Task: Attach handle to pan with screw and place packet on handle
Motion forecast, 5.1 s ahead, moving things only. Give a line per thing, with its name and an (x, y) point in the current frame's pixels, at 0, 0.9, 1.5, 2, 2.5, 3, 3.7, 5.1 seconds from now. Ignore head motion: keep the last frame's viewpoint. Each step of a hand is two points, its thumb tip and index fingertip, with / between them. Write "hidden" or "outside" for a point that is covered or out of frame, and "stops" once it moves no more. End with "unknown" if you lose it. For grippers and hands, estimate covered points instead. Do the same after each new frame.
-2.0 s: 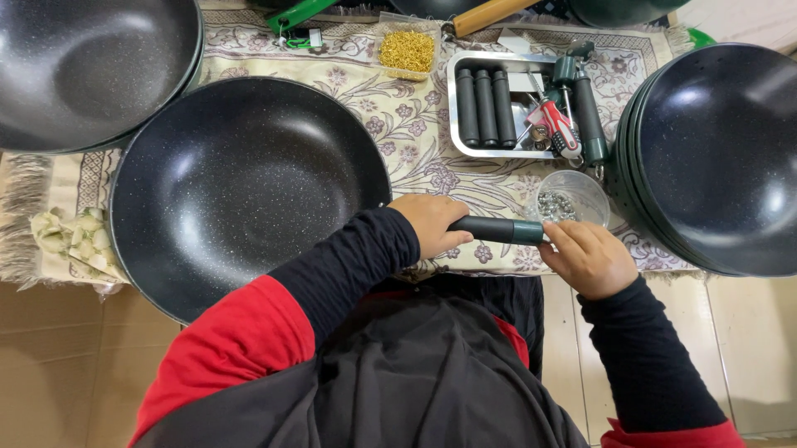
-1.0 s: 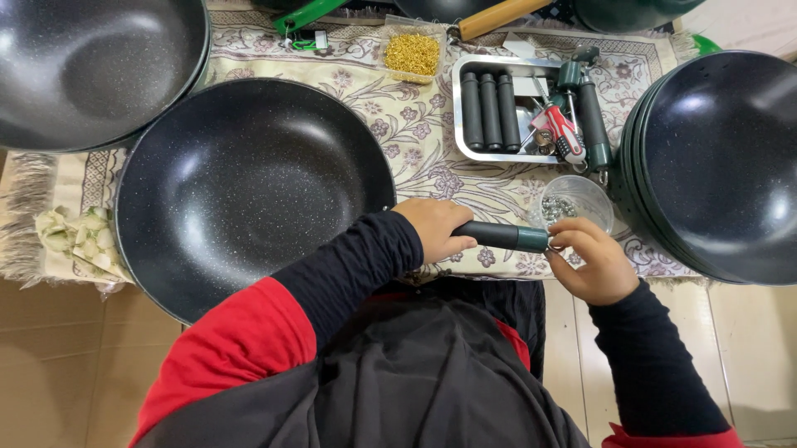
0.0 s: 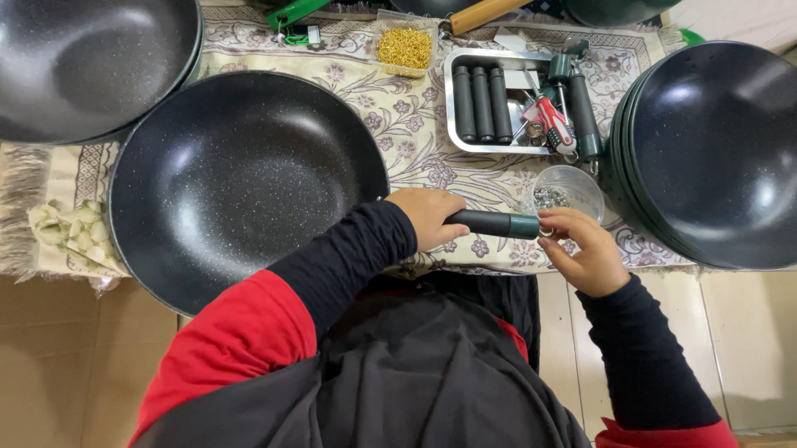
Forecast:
left hand: (469, 228)/(464, 206) (463, 230)/(463, 207) (464, 236)/(462, 213) (464, 235)/(462, 214) (462, 239)/(455, 223) (457, 245)/(451, 224) (448, 238)/(432, 216) (448, 237)/(433, 216)
right hand: (540, 238)/(542, 220) (543, 229)/(538, 220) (536, 250)/(543, 238) (537, 245)/(539, 232) (533, 252)/(541, 230) (534, 252)/(537, 229) (540, 246)/(539, 222) (534, 248)/(541, 220)

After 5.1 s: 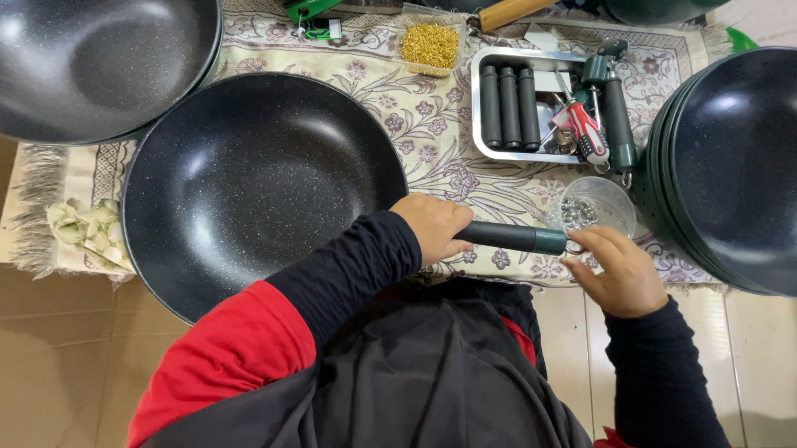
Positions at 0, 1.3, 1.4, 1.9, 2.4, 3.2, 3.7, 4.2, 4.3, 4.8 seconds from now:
black speckled wok with green-tipped handle: (265, 199) (262, 199) (263, 201) (263, 205) (262, 203) (258, 199) (257, 201) (253, 198) stops
silver eye screw: (574, 245) (573, 243) (571, 243) (570, 243) (569, 244) (566, 242) (565, 241) (561, 240) (558, 241) (553, 240)
left hand: (472, 247)/(456, 223) (443, 242)/(430, 207) (424, 236)/(420, 203) (427, 239)/(424, 214) (432, 243)/(425, 219) (455, 241)/(441, 217) (455, 240)/(443, 219) (516, 257)/(522, 218) (524, 256)/(530, 218) (527, 247)/(521, 219)
right hand: (564, 262)/(572, 233) (564, 253)/(564, 228) (564, 253)/(565, 227) (561, 256)/(563, 227) (562, 256)/(563, 229) (561, 253)/(560, 228) (560, 253)/(557, 226) (573, 236)/(565, 224) (569, 236)/(561, 227) (561, 238)/(551, 229)

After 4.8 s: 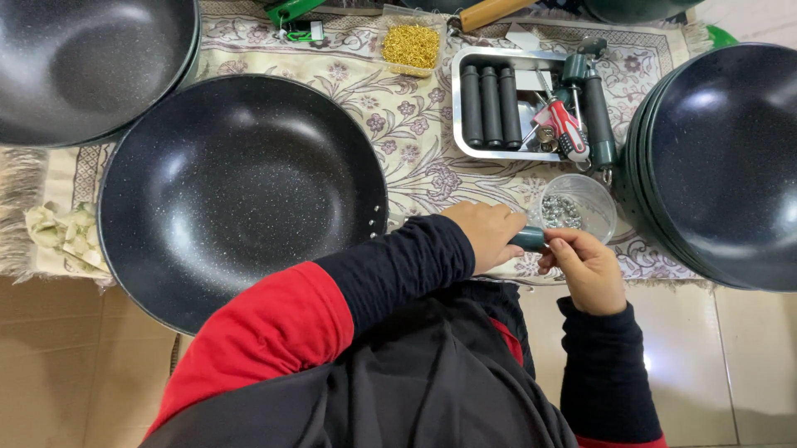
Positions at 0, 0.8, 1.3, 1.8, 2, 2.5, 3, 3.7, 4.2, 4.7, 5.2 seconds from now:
left hand: (524, 250)/(517, 222) (508, 259)/(503, 228) (507, 259)/(513, 231) (505, 260)/(516, 227) (506, 260)/(516, 226) (505, 258)/(510, 225) (500, 261)/(501, 229) (501, 261)/(501, 230) (498, 260)/(502, 228) (506, 263)/(521, 231) (513, 261)/(519, 232)
right hand: (557, 240)/(548, 231) (547, 262)/(548, 231) (548, 264)/(551, 239) (551, 256)/(549, 249) (549, 256)/(547, 246) (547, 259)/(547, 241) (538, 248)/(533, 234) (525, 266)/(531, 233) (523, 264)/(526, 229) (525, 247)/(519, 237) (555, 256)/(556, 239)

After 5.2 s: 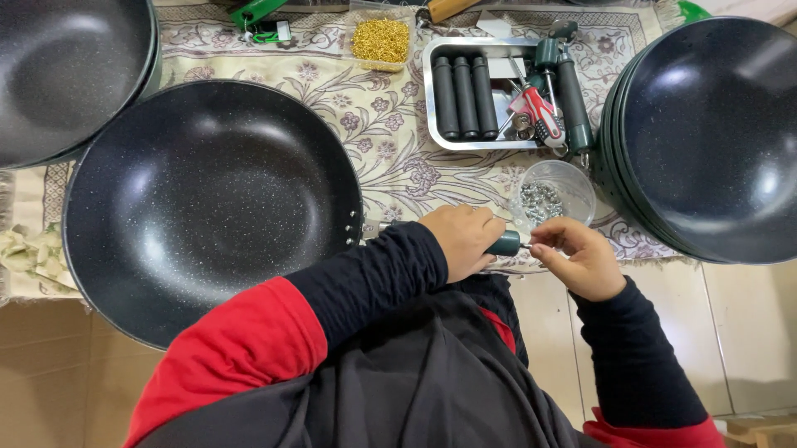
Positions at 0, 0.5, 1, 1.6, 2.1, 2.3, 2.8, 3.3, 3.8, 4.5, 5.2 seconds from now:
black speckled wok with green-tipped handle: (213, 213) (206, 215) (204, 218) (206, 218) (209, 219) (209, 219) (204, 220) (200, 223) (199, 225) (199, 225) (243, 197)
silver eye screw: (527, 246) (523, 247) (522, 251) (523, 250) (523, 249) (523, 250) (517, 250) (514, 247) (516, 246) (520, 231) (526, 210)
left hand: (494, 257)/(498, 227) (492, 259)/(495, 228) (492, 259)/(493, 231) (494, 258)/(494, 231) (477, 257)/(465, 226) (476, 256)/(464, 225) (478, 255)/(469, 223) (389, 260)/(393, 212) (365, 302)/(356, 251) (374, 309)/(364, 254) (349, 300)/(359, 271)
right hand: (536, 249)/(536, 231) (533, 247)/(537, 228) (524, 256)/(526, 237) (527, 255)/(524, 237) (526, 252)/(524, 237) (527, 249)/(523, 239) (528, 247)/(520, 239) (531, 245)/(528, 231) (534, 236)/(527, 243) (487, 240)/(497, 218) (452, 228)/(448, 202)

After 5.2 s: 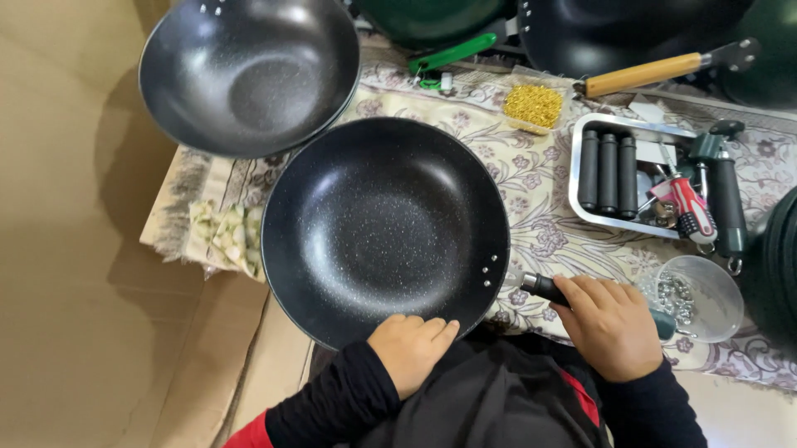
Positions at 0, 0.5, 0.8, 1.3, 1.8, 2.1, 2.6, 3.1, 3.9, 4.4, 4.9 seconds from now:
black speckled wok with green-tipped handle: (385, 235) (394, 230) (398, 236) (386, 253) stops
small gold chain: hidden hidden hidden hidden hidden hidden hidden (535, 138) (558, 106) (542, 170) (539, 358)
left hand: (438, 349)/(453, 322) (434, 346)/(458, 321) (436, 363)/(458, 324) (498, 268)/(518, 231) (482, 259)/(506, 219) (482, 257)/(507, 220) (483, 254)/(506, 221) (483, 251)/(505, 218) (486, 248)/(503, 217) (515, 227)/(522, 191) (542, 358)/(539, 358)
right hand: (555, 305)/(559, 278) (556, 308)/(561, 280) (559, 331)/(563, 295) (563, 193)/(558, 181) (534, 147)/(534, 135) (528, 148)/(533, 141) (535, 137)/(535, 137) (532, 139)/(534, 135) (556, 107)/(559, 104) (552, 168)/(549, 162) (545, 352)/(542, 356)

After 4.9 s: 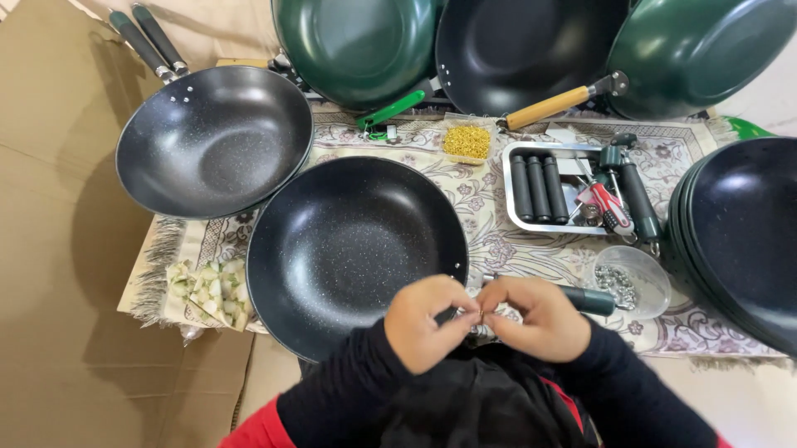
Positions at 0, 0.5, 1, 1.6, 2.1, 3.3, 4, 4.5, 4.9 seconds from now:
small gold chain: (479, 316) (475, 355) (483, 353) (482, 347) (483, 357) (537, 229) (533, 229) (549, 269) (530, 318)
small pink and white packet: (588, 195) (588, 195) (588, 195) (588, 195) (588, 195) hidden (566, 164) (585, 272) (547, 327)
left hand: (479, 312)/(476, 311) (473, 357)/(470, 360) (474, 361)/(473, 359) (468, 344)/(472, 345) (475, 352)/(479, 351) (536, 231)/(534, 230) (534, 232)/(535, 232) (548, 276)/(552, 250) (536, 322)/(538, 307)
right hand: (487, 315)/(485, 318) (478, 357)/(475, 352) (495, 351)/(492, 350) (495, 351)/(491, 352) (486, 363)/(485, 352) (551, 179)/(553, 169) (570, 168)/(573, 165) (608, 264)/(595, 263) (562, 312)/(551, 318)

